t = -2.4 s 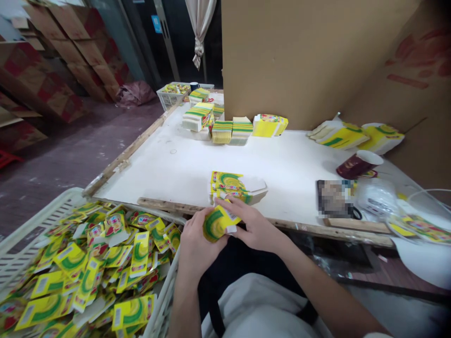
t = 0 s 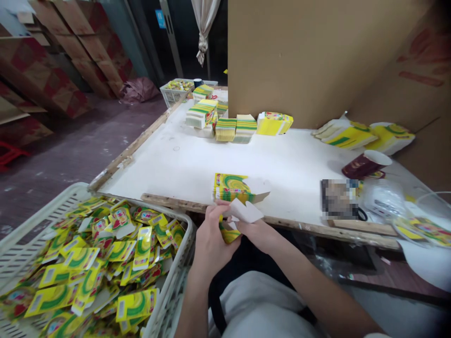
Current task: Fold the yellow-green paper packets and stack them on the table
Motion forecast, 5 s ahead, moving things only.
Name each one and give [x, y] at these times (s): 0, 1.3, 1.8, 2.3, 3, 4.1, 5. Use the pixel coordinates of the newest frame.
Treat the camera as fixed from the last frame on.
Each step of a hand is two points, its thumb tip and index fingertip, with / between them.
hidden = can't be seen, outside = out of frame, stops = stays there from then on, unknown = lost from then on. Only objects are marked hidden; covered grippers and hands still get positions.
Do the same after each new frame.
yellow-green paper packet: [231, 223] [233, 224] [226, 219] [194, 227] [130, 241] stops
yellow-green paper packet: [232, 183] [232, 183] [232, 183] [231, 182] [192, 232] [230, 216] [227, 216]
left hand: [233, 232]/[228, 210] [235, 236]/[231, 211] [229, 229]/[221, 206] [170, 216]/[134, 203] [176, 230]/[197, 217] [240, 230]/[227, 207] [231, 224]/[217, 204]
right hand: [226, 218]/[216, 204] [244, 229]/[230, 228] [232, 226]/[223, 195] [248, 192]/[241, 176] [212, 260]/[208, 229] [237, 214]/[239, 183] [237, 217]/[223, 200]

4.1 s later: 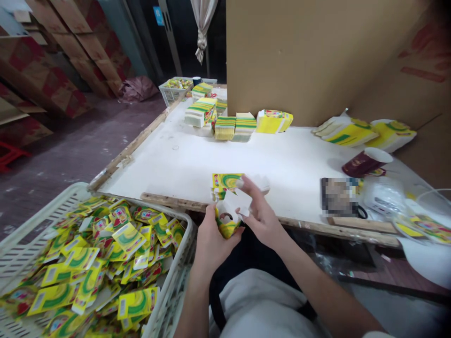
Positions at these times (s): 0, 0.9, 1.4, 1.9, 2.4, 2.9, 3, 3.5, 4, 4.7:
yellow-green paper packet: [228, 215] [225, 215] [231, 220] [224, 218] [126, 225] stops
yellow-green paper packet: [228, 181] [228, 181] [228, 181] [228, 181] [230, 180] [206, 215] [195, 225] [209, 214] [227, 221] [230, 218]
left hand: [240, 229]/[226, 206] [231, 223]/[216, 203] [233, 230]/[226, 209] [230, 226]/[221, 205] [189, 210]/[162, 197] [210, 220]/[210, 202] [176, 227]/[197, 208] [199, 212]/[196, 204] [242, 235]/[225, 203] [238, 227]/[221, 203]
right hand: [236, 213]/[238, 182] [237, 215]/[222, 199] [243, 224]/[228, 220] [232, 221]/[220, 195] [252, 188]/[241, 176] [229, 221]/[230, 208] [219, 240]/[220, 222] [227, 217]/[228, 215] [240, 217]/[231, 202] [231, 218]/[218, 207]

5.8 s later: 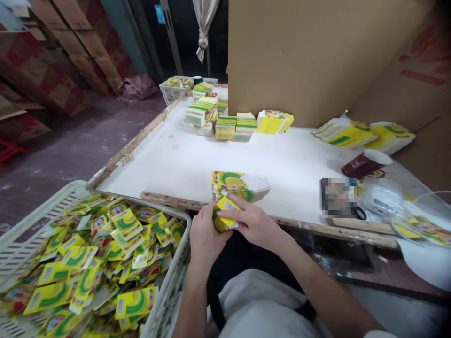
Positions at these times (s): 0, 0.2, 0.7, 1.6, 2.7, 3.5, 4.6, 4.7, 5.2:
yellow-green paper packet: [225, 214] [231, 218] [226, 215] [228, 217] [227, 219] [227, 216] [130, 217] stops
yellow-green paper packet: [229, 179] [229, 179] [229, 179] [229, 179] [229, 179] [229, 179] [229, 179] [229, 179] [187, 230]
left hand: [225, 225]/[218, 204] [231, 229]/[223, 207] [229, 227]/[221, 205] [231, 228]/[224, 205] [229, 227]/[222, 203] [232, 228]/[220, 202] [177, 208]/[188, 203] [182, 206]/[192, 202] [163, 228]/[192, 211]
right hand: [236, 220]/[218, 212] [240, 229]/[222, 219] [236, 222]/[218, 217] [236, 221]/[224, 220] [232, 229]/[219, 208] [232, 223]/[223, 193] [249, 189]/[240, 183] [249, 191]/[242, 183] [208, 256]/[208, 233]

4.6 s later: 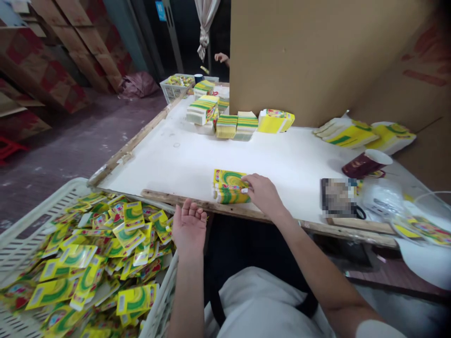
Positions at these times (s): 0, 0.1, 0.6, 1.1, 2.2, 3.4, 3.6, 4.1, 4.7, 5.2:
yellow-green paper packet: [230, 178] [231, 178] [190, 227] [213, 209] [231, 218] [226, 214] [207, 209] [147, 220] stops
yellow-green paper packet: hidden hidden [228, 180] [228, 180] [228, 180] [228, 180] [228, 180] [222, 191] [217, 211] [228, 212]
left hand: [179, 206]/[190, 201] [183, 204]/[194, 201] [166, 225]/[194, 210] [201, 208]/[198, 201] [239, 230]/[232, 209] [232, 225]/[222, 205] [209, 222]/[198, 206] [229, 214]/[220, 196] [210, 209]/[212, 207] [242, 227]/[229, 204]
right hand: [250, 189]/[241, 182] [250, 190]/[243, 182] [209, 254]/[210, 231] [235, 210]/[231, 209] [228, 226]/[220, 196] [237, 219]/[223, 206] [236, 207]/[233, 179] [239, 206]/[235, 187] [231, 216]/[228, 212] [241, 216]/[225, 211]

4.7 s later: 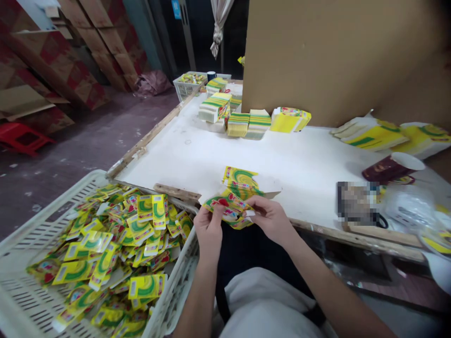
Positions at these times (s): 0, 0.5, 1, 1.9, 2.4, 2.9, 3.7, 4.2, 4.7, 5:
yellow-green paper packet: [227, 207] [239, 210] [246, 217] [244, 209] [249, 216] [119, 204] [79, 216] stops
yellow-green paper packet: [240, 177] [240, 177] [240, 177] [240, 177] [240, 177] [240, 177] [237, 181] [204, 216] [230, 202] [242, 214]
left hand: [220, 206]/[221, 204] [252, 225]/[239, 202] [249, 225]/[245, 203] [245, 220]/[238, 202] [251, 232]/[245, 210] [150, 211]/[164, 197] [210, 198]/[215, 194] [185, 214]/[208, 203] [225, 213]/[205, 187] [232, 233]/[236, 202]
right hand: [241, 214]/[238, 209] [251, 215]/[235, 208] [248, 210]/[239, 190] [258, 215]/[241, 209] [260, 222]/[247, 218] [259, 191]/[257, 170] [254, 196]/[247, 178] [221, 238]/[216, 218] [263, 196]/[246, 195] [270, 194]/[251, 197]

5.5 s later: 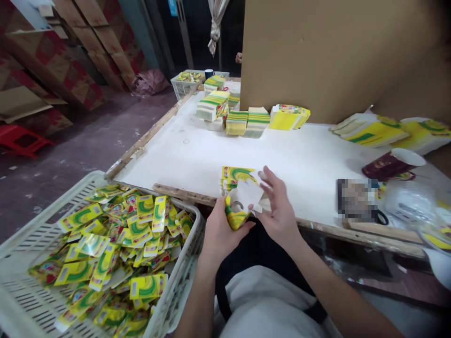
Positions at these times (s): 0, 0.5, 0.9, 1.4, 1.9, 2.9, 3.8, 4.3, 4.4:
yellow-green paper packet: [240, 206] [243, 213] [243, 203] [245, 210] [248, 213] hidden [111, 275] stops
yellow-green paper packet: [239, 175] [239, 175] [239, 175] [239, 175] [239, 175] [239, 175] [239, 176] [230, 192] [230, 194]
left hand: [251, 223]/[235, 201] [248, 224]/[242, 206] [242, 216]/[231, 198] [251, 223]/[240, 204] [252, 227]/[243, 207] [106, 236]/[131, 205] [214, 199]/[219, 193] [219, 198]/[218, 194] [222, 199]/[221, 196]
right hand: [251, 204]/[258, 173] [242, 209]/[234, 188] [255, 204]/[242, 190] [260, 210]/[247, 210] [258, 217]/[250, 214] [264, 179]/[257, 168] [256, 186]/[254, 174] [248, 193]/[243, 183] [250, 194]/[241, 186]

